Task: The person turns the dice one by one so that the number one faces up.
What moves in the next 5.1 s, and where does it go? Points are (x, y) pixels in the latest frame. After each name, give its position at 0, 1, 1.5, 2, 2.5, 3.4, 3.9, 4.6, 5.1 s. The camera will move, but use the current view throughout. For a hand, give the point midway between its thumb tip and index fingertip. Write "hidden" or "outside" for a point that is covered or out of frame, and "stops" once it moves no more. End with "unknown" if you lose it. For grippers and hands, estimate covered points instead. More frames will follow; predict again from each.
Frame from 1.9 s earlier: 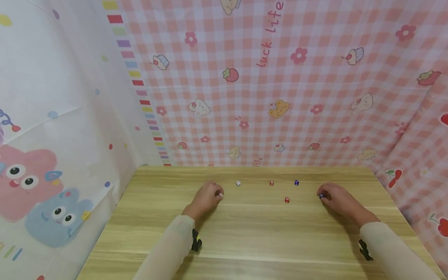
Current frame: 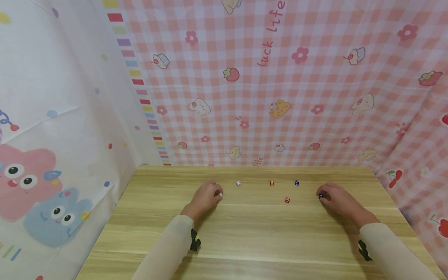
blue die: (321, 196) (301, 191) (282, 196) (266, 200) (257, 205) (254, 207) stops
right hand: (312, 195) (294, 190) (276, 195) (261, 199) (253, 204) (250, 207) (250, 206) (267, 192) (285, 186)

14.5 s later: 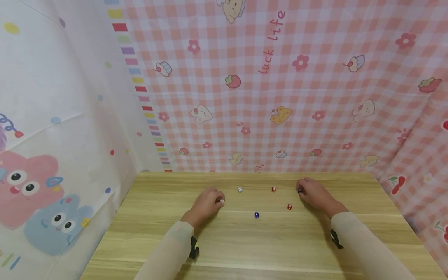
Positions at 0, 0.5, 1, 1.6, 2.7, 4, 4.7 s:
blue die: (300, 191) (299, 190) (300, 190) (300, 190) (300, 190) (284, 202) (273, 213)
right hand: (294, 189) (294, 189) (293, 189) (294, 189) (293, 189) (277, 200) (268, 212)

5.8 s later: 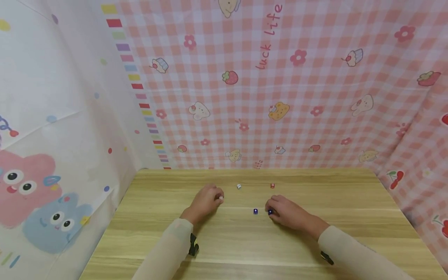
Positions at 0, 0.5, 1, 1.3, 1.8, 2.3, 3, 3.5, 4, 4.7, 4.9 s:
right hand: (265, 210) (265, 210) (267, 202) (273, 196) (281, 199) stops

